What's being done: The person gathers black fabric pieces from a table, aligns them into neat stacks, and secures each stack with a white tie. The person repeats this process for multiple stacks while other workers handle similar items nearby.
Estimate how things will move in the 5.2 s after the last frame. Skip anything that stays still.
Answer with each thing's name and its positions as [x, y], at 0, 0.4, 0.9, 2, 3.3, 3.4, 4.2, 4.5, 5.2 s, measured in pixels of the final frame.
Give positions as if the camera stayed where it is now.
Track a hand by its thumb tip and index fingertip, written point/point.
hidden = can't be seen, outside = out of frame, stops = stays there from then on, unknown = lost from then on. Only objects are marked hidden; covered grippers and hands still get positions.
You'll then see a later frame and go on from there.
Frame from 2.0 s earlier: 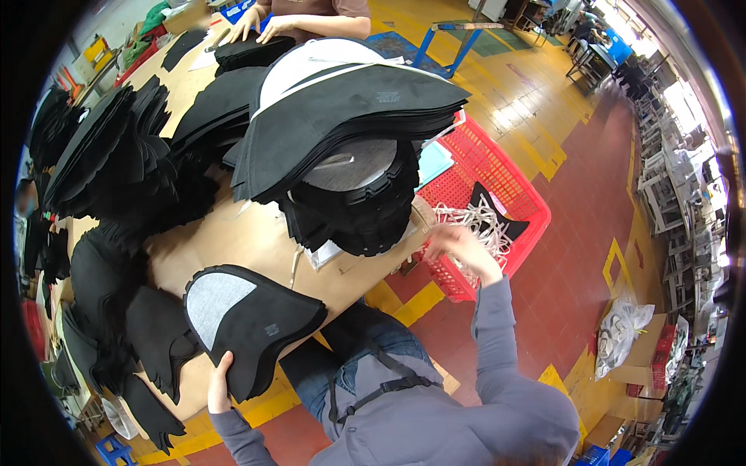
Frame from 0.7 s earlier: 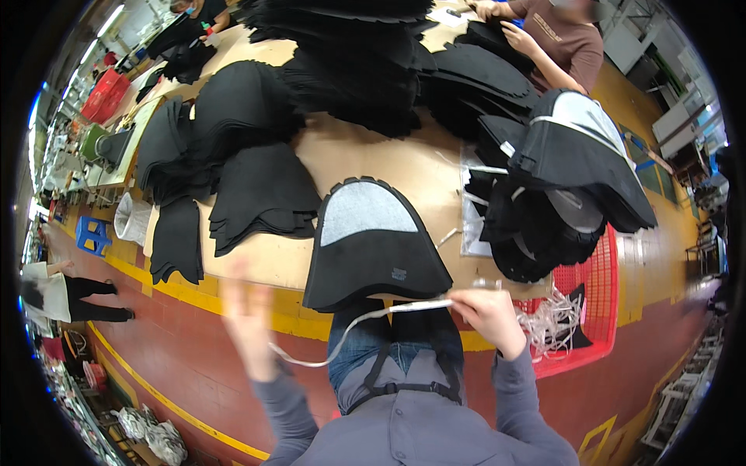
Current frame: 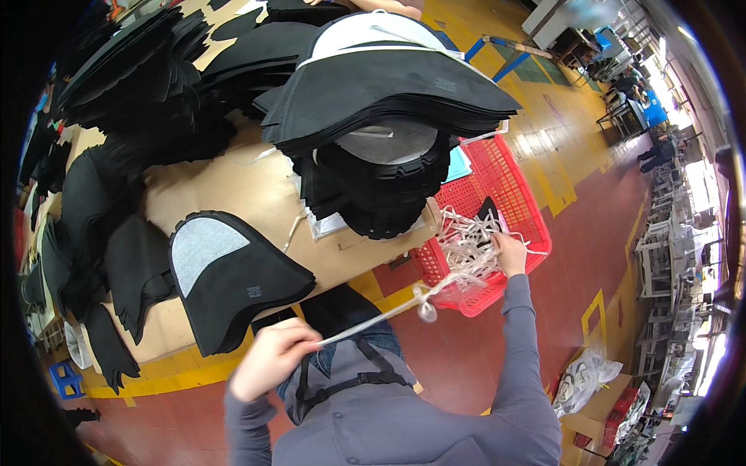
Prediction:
black fabric stack with grey patch: [233, 277] [233, 277] [233, 277] [213, 299] [112, 342] stops
white fabric tie: [390, 312] [284, 339] [217, 287] [249, 312] [227, 306] [227, 302] [200, 291] [195, 309] [214, 296]
white paper tag: hidden hidden hidden hidden [279, 269] [279, 265] [195, 174] stops
left hand: [311, 347]/[311, 345] [245, 366]/[243, 364] [179, 338]/[181, 326] [195, 337]/[192, 318] [212, 302]/[227, 301] [210, 300]/[225, 299] [182, 292]/[191, 286] [192, 311]/[200, 304] [194, 322]/[198, 314]
right hand: [496, 238]/[498, 233] [460, 255]/[463, 223] [275, 240]/[277, 239] [289, 255]/[276, 252] [239, 261]/[229, 239] [249, 268]/[239, 244] [204, 330]/[202, 327] [156, 269]/[164, 276] [194, 338]/[184, 342]

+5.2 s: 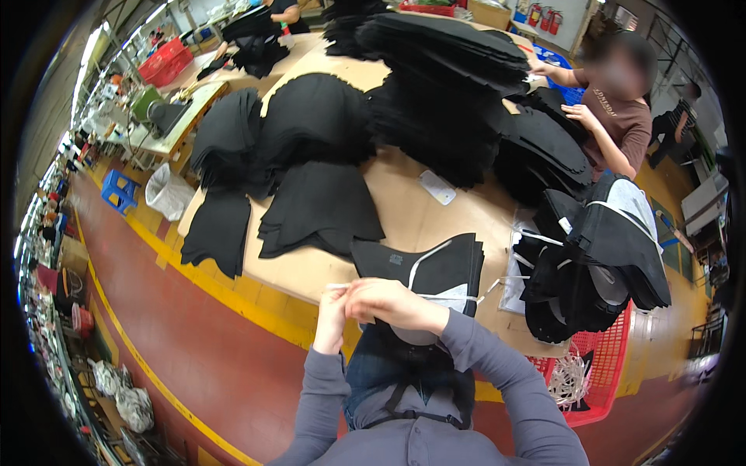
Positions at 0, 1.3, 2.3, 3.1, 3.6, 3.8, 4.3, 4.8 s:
black fabric stack with grey patch: [422, 277] [425, 293] stops
white fabric tie: [402, 292] [395, 290] [374, 290] [391, 296] [388, 266] [401, 264] [388, 275] [390, 284]
left hand: [353, 293]/[362, 290] [384, 283]/[390, 290] [364, 276]/[374, 284] [361, 288]/[370, 293] [401, 271]/[408, 276] [394, 267]/[404, 272] [391, 283]/[394, 286] [368, 269]/[373, 269]
right hand: [362, 311]/[350, 306] [475, 261]/[478, 247] [397, 308]/[402, 296] [436, 264]/[436, 303] [390, 255]/[394, 279] [421, 224]/[423, 208] [402, 276]/[399, 275] [404, 301]/[406, 297]

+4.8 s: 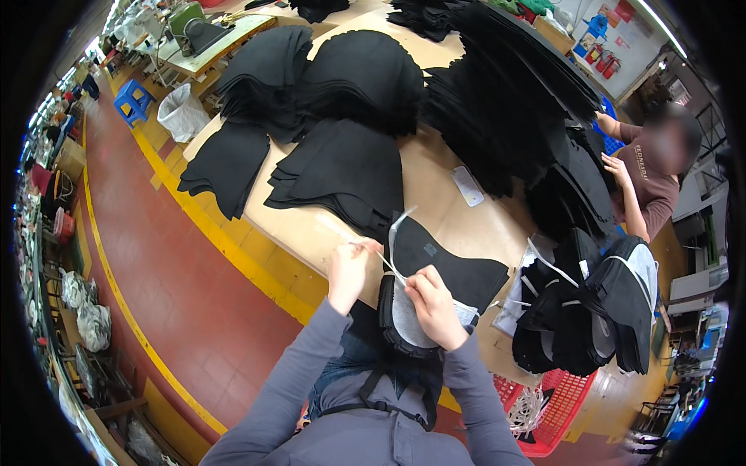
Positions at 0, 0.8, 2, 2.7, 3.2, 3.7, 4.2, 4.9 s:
black fabric stack with grey patch: [435, 283] [423, 306] [645, 296] stops
white fabric tie: [393, 268] [359, 284] [652, 266] stops
black fabric stack: [342, 175] [342, 175] [342, 175] [343, 186] [405, 225] [408, 249] [410, 258] [396, 250]
left hand: [377, 246]/[380, 248] [354, 308]/[359, 268] [457, 234]/[463, 224] [322, 177]/[314, 162] [350, 265]/[346, 218] [380, 277]/[379, 216] [383, 274]/[367, 221] [399, 269]/[383, 235]
right hand: [407, 290]/[410, 287] [449, 323]/[470, 313] [582, 391]/[592, 365] [375, 191]/[390, 188] [440, 266]/[469, 220] [427, 283]/[450, 242] [497, 262]/[522, 232] [521, 274]/[540, 253]

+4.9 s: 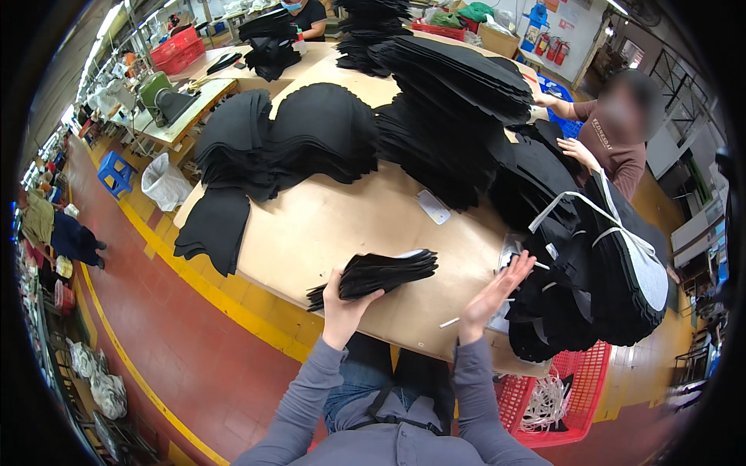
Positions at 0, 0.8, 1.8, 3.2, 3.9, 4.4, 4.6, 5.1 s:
black fabric stack: [375, 276] [378, 288] [382, 287] [383, 288] [382, 284] [409, 283] [410, 286] [402, 297]
left hand: [382, 292]/[361, 265] [333, 295]/[328, 255] [348, 300]/[374, 290] [306, 117]/[305, 115] [327, 273]/[312, 254] [364, 311]/[351, 248] [368, 329]/[353, 253] [321, 316]/[314, 298]
right hand: [495, 273]/[512, 250] [413, 345]/[457, 263] [425, 298]/[433, 280] [423, 294]/[425, 286] [409, 301]/[421, 274] [422, 334]/[456, 275] [408, 335]/[459, 276] [409, 324]/[432, 287]

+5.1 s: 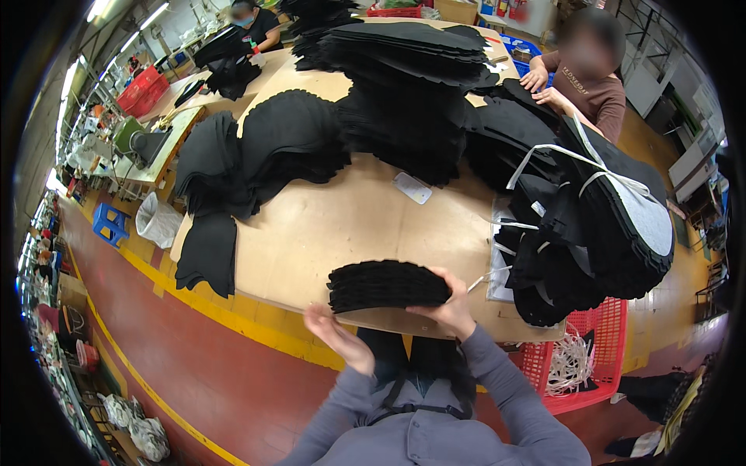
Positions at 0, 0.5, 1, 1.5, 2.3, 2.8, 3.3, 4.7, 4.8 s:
black fabric stack: [388, 287] [370, 315] [372, 280] [362, 285] [385, 296] [375, 305] [394, 302] [390, 294] [394, 294]
left hand: [318, 320]/[310, 303] [330, 306]/[313, 267] [345, 313]/[345, 293] [370, 309]/[327, 280] [356, 312]/[380, 300] [360, 324]/[375, 305] [378, 322]/[402, 308] [391, 314]/[360, 287] [394, 316]/[365, 287]
right hand: [407, 311]/[422, 270] [426, 302]/[452, 237] [468, 261]/[445, 241] [391, 309]/[387, 297] [391, 312]/[421, 265] [388, 329]/[406, 285] [401, 323]/[418, 282] [392, 320]/[398, 290] [394, 317]/[401, 289]

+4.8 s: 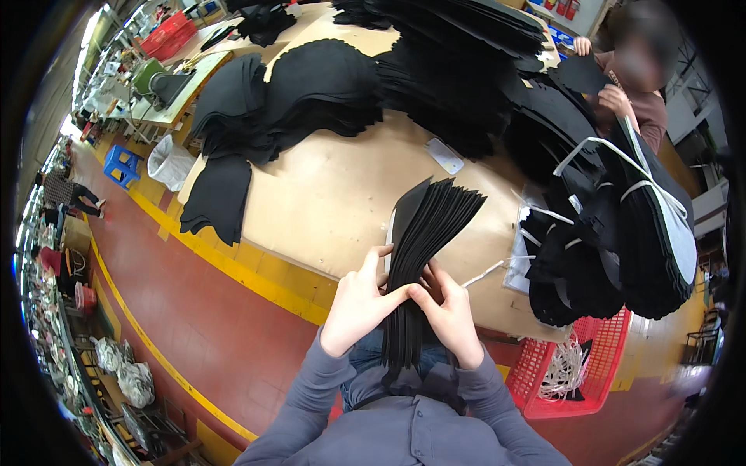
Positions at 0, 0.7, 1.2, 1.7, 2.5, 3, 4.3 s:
left hand: [412, 283]/[385, 246] [404, 279]/[396, 250] [401, 277]/[392, 249] [401, 276]/[395, 249] [399, 277]/[395, 256] stops
right hand: [412, 284]/[422, 254] [420, 274]/[433, 245] [435, 272]/[436, 268] [418, 282]/[436, 275] [426, 279]/[437, 267] [432, 276]/[434, 272] [432, 283]/[433, 277]

